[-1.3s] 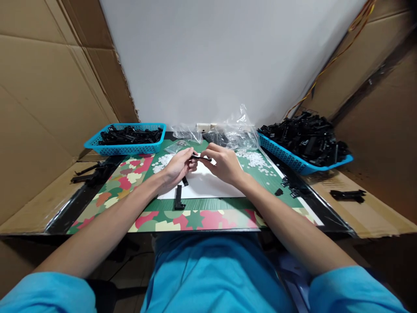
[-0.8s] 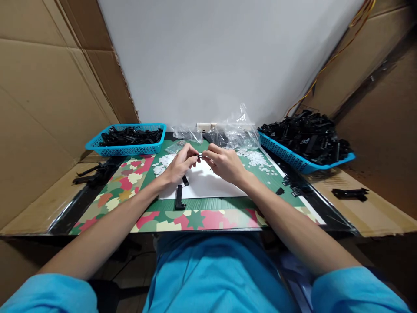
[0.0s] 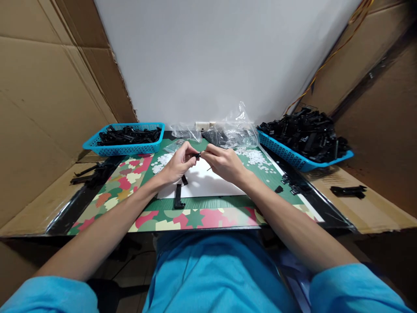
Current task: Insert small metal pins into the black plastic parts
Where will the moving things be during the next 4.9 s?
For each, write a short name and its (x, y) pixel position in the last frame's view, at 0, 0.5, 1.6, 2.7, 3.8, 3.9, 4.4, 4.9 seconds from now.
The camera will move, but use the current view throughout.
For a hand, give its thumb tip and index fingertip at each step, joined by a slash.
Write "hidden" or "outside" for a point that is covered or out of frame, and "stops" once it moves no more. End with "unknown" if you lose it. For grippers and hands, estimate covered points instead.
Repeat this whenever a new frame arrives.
black plastic part: (197, 156) (200, 158) (188, 163) (190, 163) (192, 165) stops
left hand: (200, 157)/(196, 154) (199, 162)/(200, 157) (189, 166)/(190, 168) (190, 166)/(185, 170) (193, 167)/(190, 171) (193, 167)/(191, 171) (193, 167)/(191, 171) (192, 166)/(193, 168)
right hand: (210, 156)/(203, 160) (207, 156)/(205, 160) (186, 144)/(194, 154) (184, 146)/(193, 158) (186, 145)/(195, 157) (185, 145)/(195, 157) (193, 142)/(200, 155) (197, 160)/(198, 164)

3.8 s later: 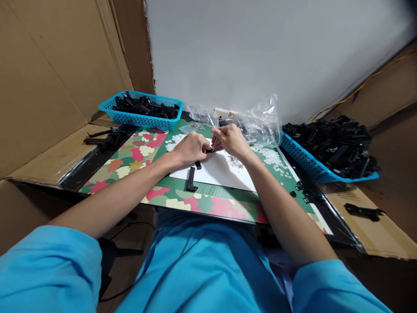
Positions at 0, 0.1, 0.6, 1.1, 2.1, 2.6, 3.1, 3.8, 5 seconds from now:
right hand: (208, 128)/(214, 143) (208, 127)/(214, 143) (216, 126)/(220, 142) (216, 147)/(215, 151) (215, 150)/(217, 153) (217, 130)/(215, 140) (214, 130)/(216, 141) (210, 141)/(215, 143) (208, 139)/(215, 142)

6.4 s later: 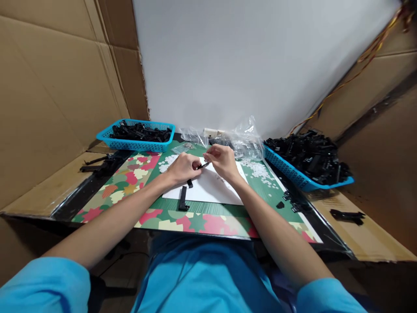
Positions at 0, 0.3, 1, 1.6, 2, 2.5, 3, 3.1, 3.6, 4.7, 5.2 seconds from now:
black plastic part: (202, 165) (207, 158) (182, 133) (186, 140) (187, 141) (187, 143) (187, 146) (188, 147) stops
left hand: (200, 168)/(199, 169) (202, 162)/(204, 159) (181, 137)/(178, 134) (185, 143)/(184, 140) (186, 144)/(185, 141) (187, 146)/(186, 143) (188, 148)/(187, 146) (188, 149)/(187, 147) (189, 151)/(189, 148) (188, 140)/(192, 140) (190, 139)/(193, 138)
right hand: (206, 154)/(209, 156) (224, 147)/(218, 149) (198, 160)/(197, 161) (192, 163)/(192, 163) (194, 161)/(194, 161) (192, 163)/(193, 163) (196, 159)/(196, 160) (197, 160)/(197, 160) (200, 164)/(196, 165) (195, 155)/(195, 153) (192, 157)/(191, 158)

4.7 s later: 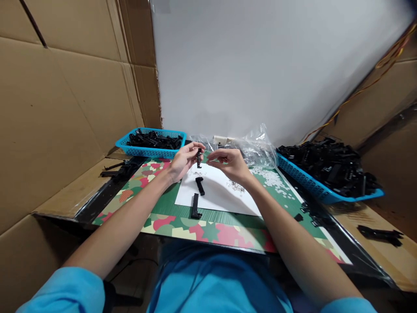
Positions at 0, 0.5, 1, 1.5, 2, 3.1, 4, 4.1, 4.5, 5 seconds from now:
black plastic part: (199, 157) (201, 158) (201, 157) (201, 157) (201, 157) (206, 151) (205, 169) stops
left hand: (200, 149)/(204, 148) (203, 148)/(206, 147) (205, 148)/(205, 146) (205, 146)/(204, 145) (205, 147)/(203, 146) (204, 147)/(203, 141) (207, 173)/(210, 171) stops
right hand: (208, 163)/(207, 161) (205, 165)/(203, 166) (203, 168)/(203, 169) (205, 167)/(205, 168) (203, 169)/(203, 168) (209, 159)/(211, 157) (220, 155)/(220, 161) (220, 155)/(221, 159) (219, 155)/(221, 158) (216, 156)/(220, 159)

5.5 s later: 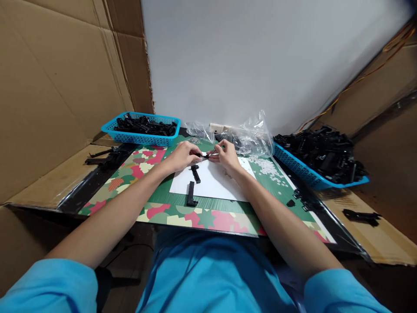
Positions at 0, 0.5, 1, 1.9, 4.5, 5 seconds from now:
black plastic part: (204, 156) (203, 158) (203, 157) (210, 150) hidden (360, 211)

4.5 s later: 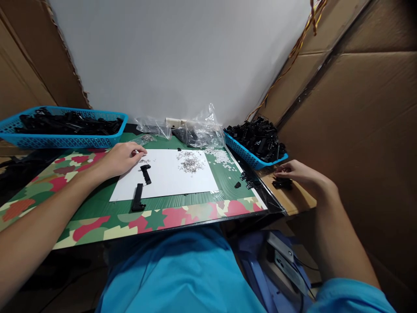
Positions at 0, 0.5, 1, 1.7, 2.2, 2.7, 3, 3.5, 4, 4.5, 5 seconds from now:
black plastic part: (146, 175) (146, 175) (146, 175) (146, 175) (147, 177) (150, 178) (159, 172) (164, 168) (161, 171) stops
left hand: (146, 153)/(148, 154) (147, 154)/(148, 156) (147, 154)/(149, 156) (146, 153)/(148, 154) (149, 171)/(150, 168) (148, 174)/(153, 169) (154, 167)/(154, 163) (159, 173)/(162, 167) (158, 181)/(160, 171) (155, 181)/(151, 174) (155, 181)/(150, 174)

